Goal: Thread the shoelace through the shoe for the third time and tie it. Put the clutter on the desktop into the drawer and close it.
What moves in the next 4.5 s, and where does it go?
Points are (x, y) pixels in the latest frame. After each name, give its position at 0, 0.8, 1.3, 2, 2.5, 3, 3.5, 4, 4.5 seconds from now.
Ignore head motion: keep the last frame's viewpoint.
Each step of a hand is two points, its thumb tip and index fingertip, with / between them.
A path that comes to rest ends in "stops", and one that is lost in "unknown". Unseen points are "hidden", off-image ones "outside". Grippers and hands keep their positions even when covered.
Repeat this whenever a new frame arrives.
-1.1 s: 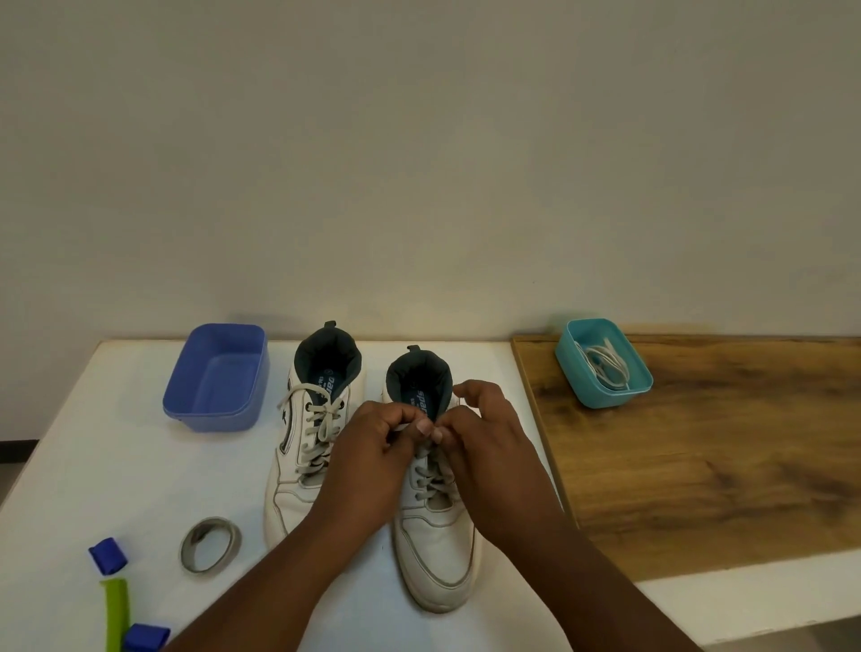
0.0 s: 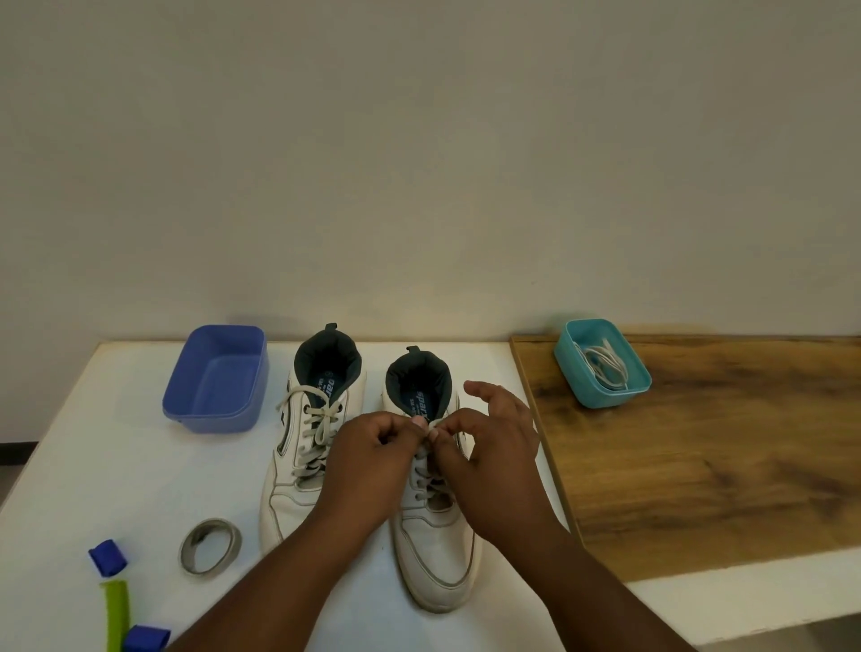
left hand: (420, 414)/(431, 438) (385, 411)/(386, 422) (413, 433)/(388, 378) unknown
right hand: (434, 431)/(433, 431) (465, 435)/(465, 437) (442, 428)/(475, 376) unknown

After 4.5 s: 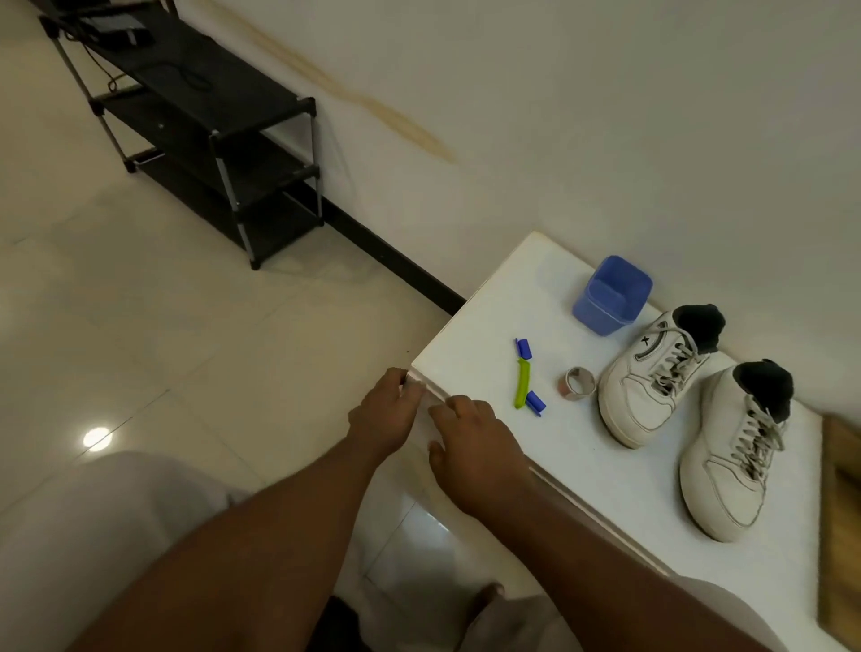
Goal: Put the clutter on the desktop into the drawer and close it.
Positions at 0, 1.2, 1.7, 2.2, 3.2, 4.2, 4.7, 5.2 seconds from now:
green strip: (522, 383) (525, 371) (511, 466) (487, 519) (485, 520) (485, 520) (485, 520) hidden
blue plastic clip: (535, 403) (543, 405) (553, 467) (535, 535) (500, 549) (500, 549) (500, 549) hidden
tape roll: (577, 383) (577, 383) (577, 383) (577, 383) (581, 382) (541, 548) (536, 542) hidden
white drawer: (518, 491) (524, 551) (524, 551) (524, 551) (524, 551) (524, 551) (524, 551) (542, 544)
left hand: (417, 378)/(418, 387) (536, 380)/(503, 369) (525, 449)/(508, 451) (476, 510)/(466, 499) (553, 349)/(540, 329) (510, 518)/(498, 504) (494, 513)/(497, 482) (482, 568)/(546, 524)
right hand: (431, 437)/(430, 407) (553, 406)/(546, 388) (542, 466)/(543, 468) (524, 534)/(525, 537) (583, 409)/(587, 381) (553, 571)/(546, 571) (524, 565)/(532, 572) (558, 629)/(551, 585)

